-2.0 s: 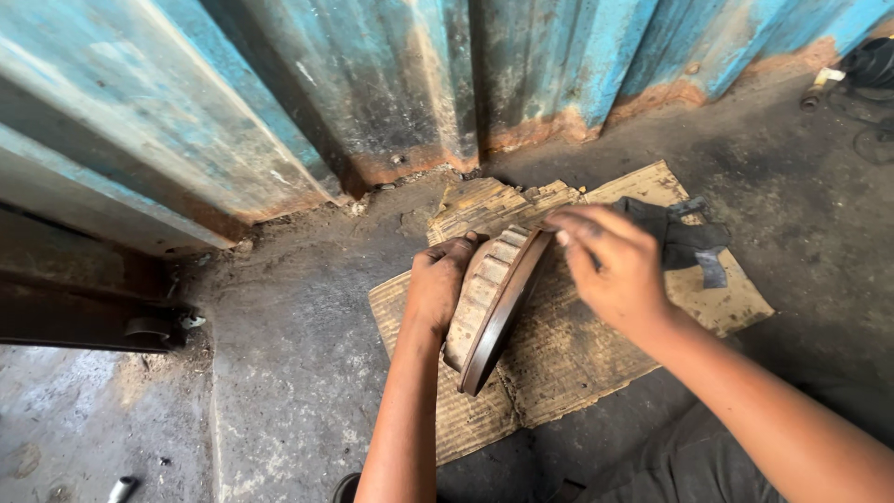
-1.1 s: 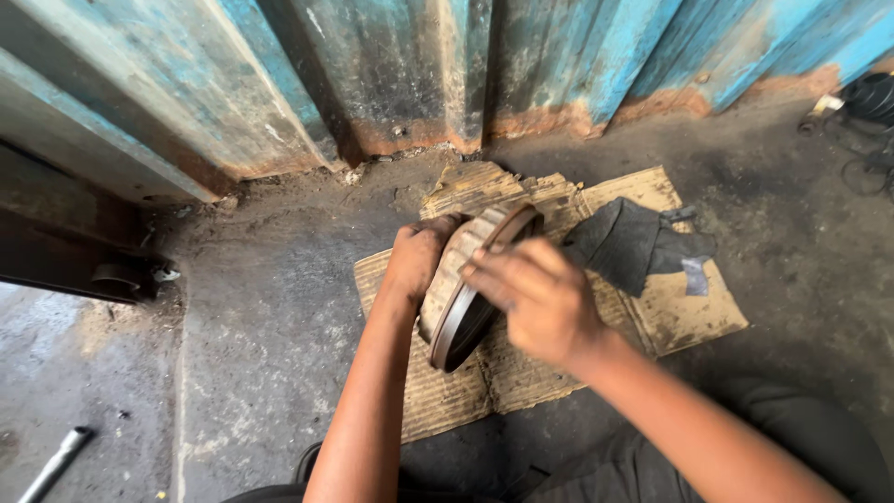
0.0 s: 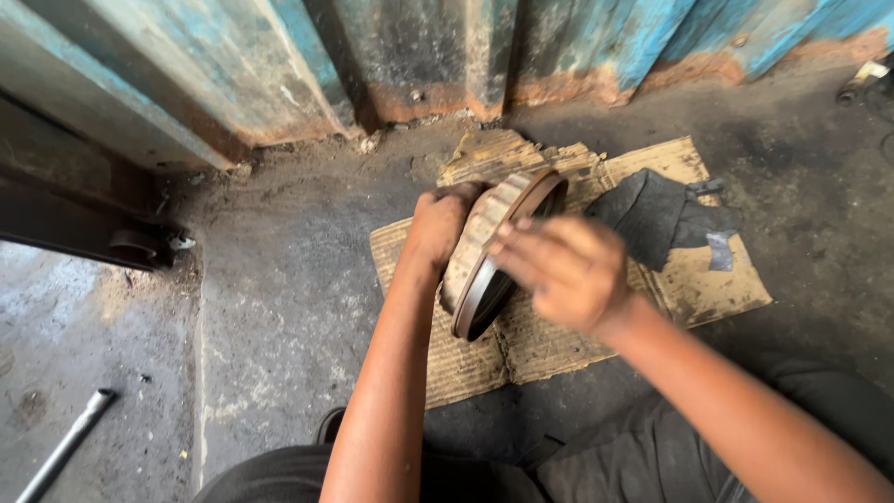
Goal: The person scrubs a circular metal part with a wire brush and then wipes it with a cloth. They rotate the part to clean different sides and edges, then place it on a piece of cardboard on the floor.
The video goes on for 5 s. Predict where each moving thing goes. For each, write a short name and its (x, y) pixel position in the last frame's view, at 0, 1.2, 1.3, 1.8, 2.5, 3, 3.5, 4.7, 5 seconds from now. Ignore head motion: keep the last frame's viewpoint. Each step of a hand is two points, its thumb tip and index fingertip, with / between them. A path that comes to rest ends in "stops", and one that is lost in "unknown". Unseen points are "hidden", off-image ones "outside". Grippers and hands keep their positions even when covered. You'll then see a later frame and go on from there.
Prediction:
ribbed metal brake drum: (496, 254) (513, 247) (514, 247) (503, 256) (490, 255) stops
left hand: (474, 188)/(492, 193) (481, 179)/(505, 178) (486, 179)/(504, 183) (489, 186)/(497, 197) (484, 185)/(497, 191) (478, 182)/(494, 192) (478, 184)/(493, 189) (475, 182)/(491, 192) (470, 183)/(480, 194)
right hand: (531, 227)/(514, 228) (588, 166)/(569, 164) (590, 164)/(571, 161) (574, 179)/(560, 169) (564, 197)/(536, 192) (574, 193)/(543, 187) (572, 195)/(541, 188) (556, 207)/(522, 215) (547, 221)/(519, 225)

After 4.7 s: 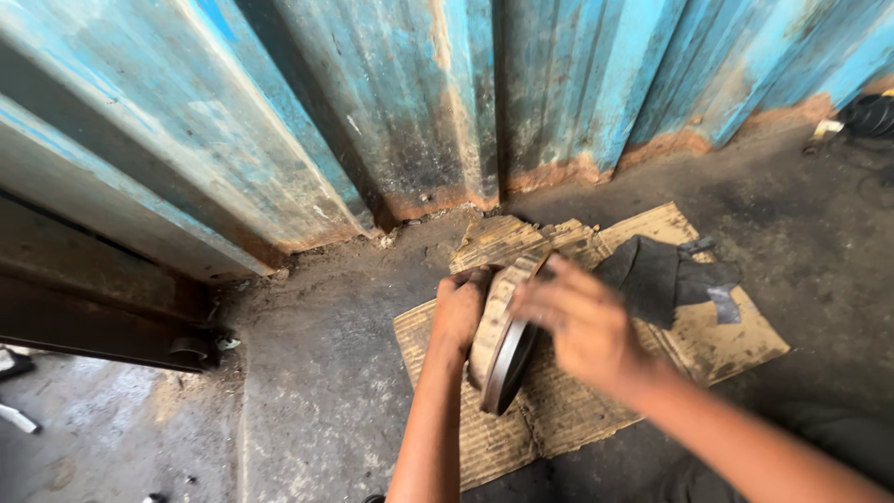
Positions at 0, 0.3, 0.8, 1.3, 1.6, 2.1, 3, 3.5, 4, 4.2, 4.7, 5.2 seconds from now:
left hand: (484, 266)/(500, 272) (480, 266)/(491, 274) (498, 280)/(494, 265) (485, 264)/(497, 271) (483, 262)/(497, 271) (485, 265)/(498, 270) (494, 266)/(507, 269) (498, 266)/(512, 268) (493, 265)/(507, 266) (494, 267)/(506, 268) (489, 267)/(502, 271) (485, 268)/(497, 270)
right hand: (556, 288)/(528, 296) (550, 300)/(526, 305) (580, 268)/(559, 254) (590, 263)/(553, 251) (576, 266)/(542, 263) (574, 280)/(539, 283) (579, 261)/(546, 254) (572, 279)/(549, 279) (551, 305)/(540, 303) (573, 270)/(548, 268) (563, 289)/(542, 292) (569, 270)/(544, 278)

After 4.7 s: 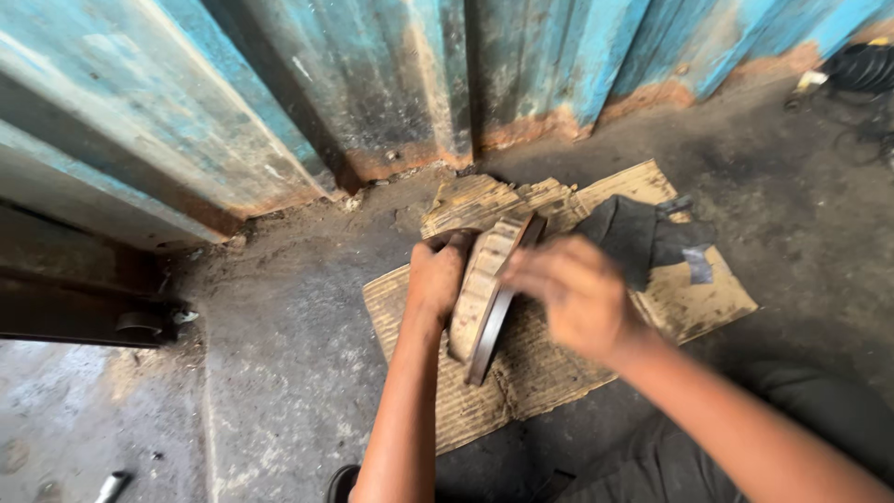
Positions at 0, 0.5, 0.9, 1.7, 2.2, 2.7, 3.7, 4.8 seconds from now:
ribbed metal brake drum: (492, 296) (485, 302) (498, 278) (508, 294) (511, 298) (498, 295) (490, 289) (498, 305)
small piece of sandpaper: hidden hidden hidden hidden (555, 218) (530, 253) hidden (535, 223)
right hand: (537, 253)/(515, 256) (544, 233)/(518, 242) (559, 216)/(529, 214) (567, 224)/(544, 224) (572, 228)/(555, 222) (556, 239)/(543, 244) (553, 221)/(529, 229) (551, 223)/(538, 218)

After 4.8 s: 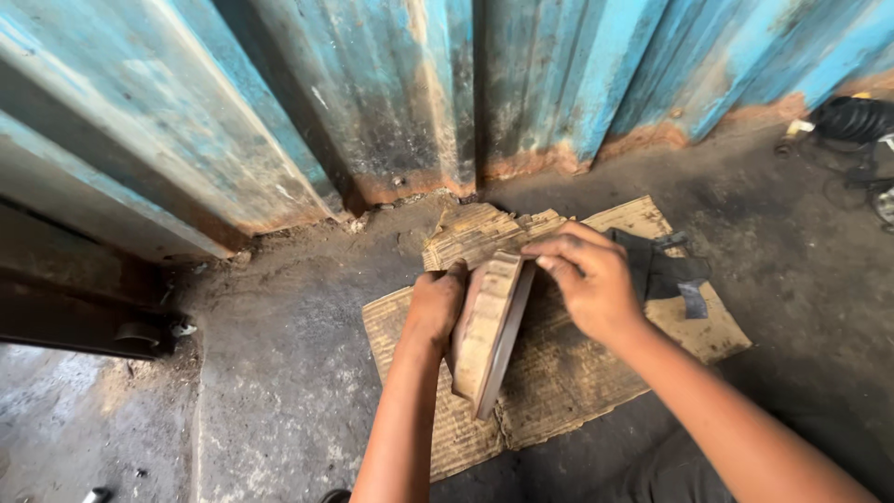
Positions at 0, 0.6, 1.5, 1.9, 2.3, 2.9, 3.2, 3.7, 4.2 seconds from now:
ribbed metal brake drum: (490, 331) (491, 317) (491, 326) (488, 326) (489, 326) (487, 325) (486, 325) (508, 335) (506, 325)
small piece of sandpaper: (528, 253) (522, 243) hidden hidden hidden hidden hidden (529, 263) (526, 276)
left hand: (460, 256)/(465, 274) (465, 251)/(475, 262) (467, 257)/(477, 265) (462, 257)/(475, 260) (464, 258)/(477, 260) (462, 258)/(476, 260) (465, 256)/(477, 259) (477, 264)/(474, 278) (482, 259)/(481, 254)
right hand: (543, 254)/(530, 248) (546, 252)/(524, 254) (544, 272)/(523, 273) (541, 265)/(525, 266) (558, 253)/(533, 244) (545, 262)/(517, 260) (554, 278)/(519, 270) (553, 272)/(533, 263) (561, 273)/(537, 273)

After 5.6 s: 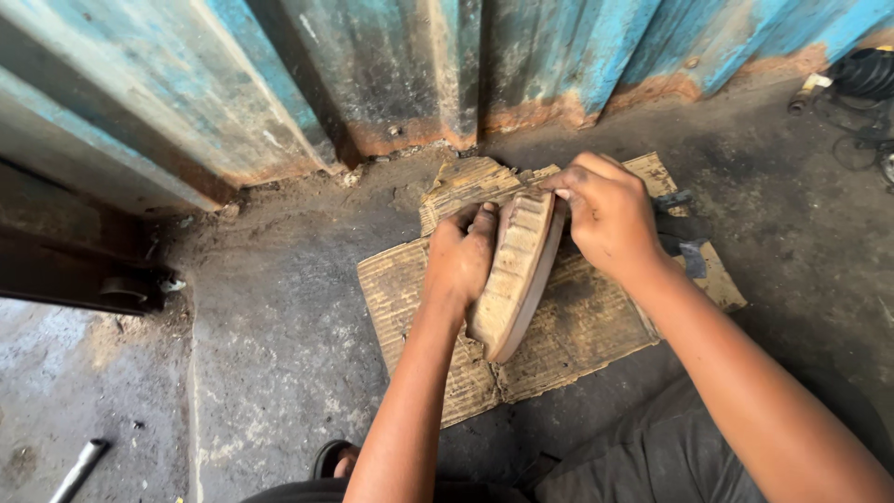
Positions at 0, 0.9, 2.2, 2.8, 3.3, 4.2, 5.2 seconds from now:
ribbed metal brake drum: (515, 275) (508, 285) (505, 277) (487, 286) (507, 286) (493, 291) (504, 287)
small piece of sandpaper: (545, 190) hidden hidden (529, 202) (550, 226) hidden (558, 213)
left hand: (488, 206)/(491, 211) (487, 209)/(491, 211) (478, 212)/(492, 213) (476, 224)/(486, 223) (490, 213)/(498, 221) (476, 231)/(490, 226) (486, 218)/(494, 227)
right hand: (573, 195)/(547, 193) (577, 210)/(560, 214) (566, 198)/(558, 207) (553, 206)/(542, 205) (574, 218)/(554, 228) (568, 232)/(547, 233) (572, 221)/(570, 210)

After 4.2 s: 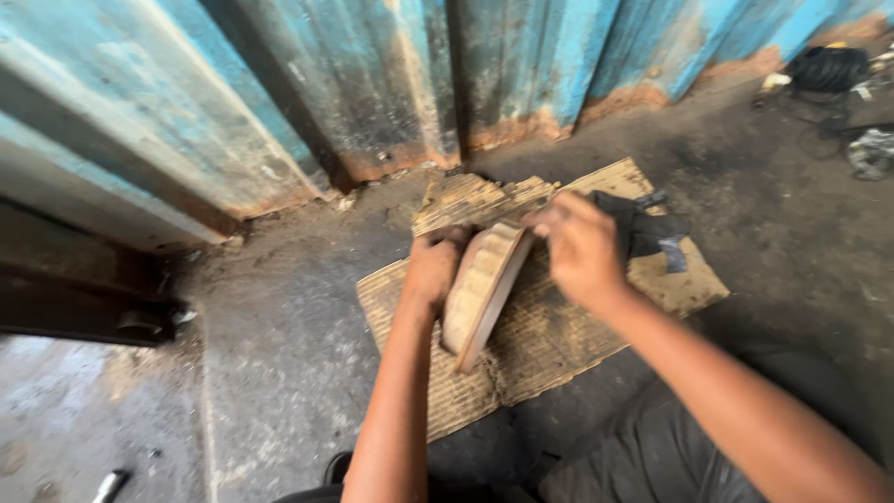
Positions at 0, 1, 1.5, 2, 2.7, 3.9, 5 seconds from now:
small piece of sandpaper: hidden (536, 213) (527, 226) (517, 231) (504, 238) (509, 243) (528, 193)
left hand: (464, 236)/(478, 230) (472, 222)/(481, 230) (471, 223)/(484, 227) (464, 225)/(477, 223) (463, 214)/(478, 224) (470, 219)/(482, 222) (467, 223)/(479, 230)
right hand: (548, 231)/(527, 233) (550, 220)/(547, 209) (539, 230)/(521, 225) (539, 230)/(516, 225) (527, 230)/(515, 227) (536, 237)/(520, 231) (552, 202)/(529, 188)

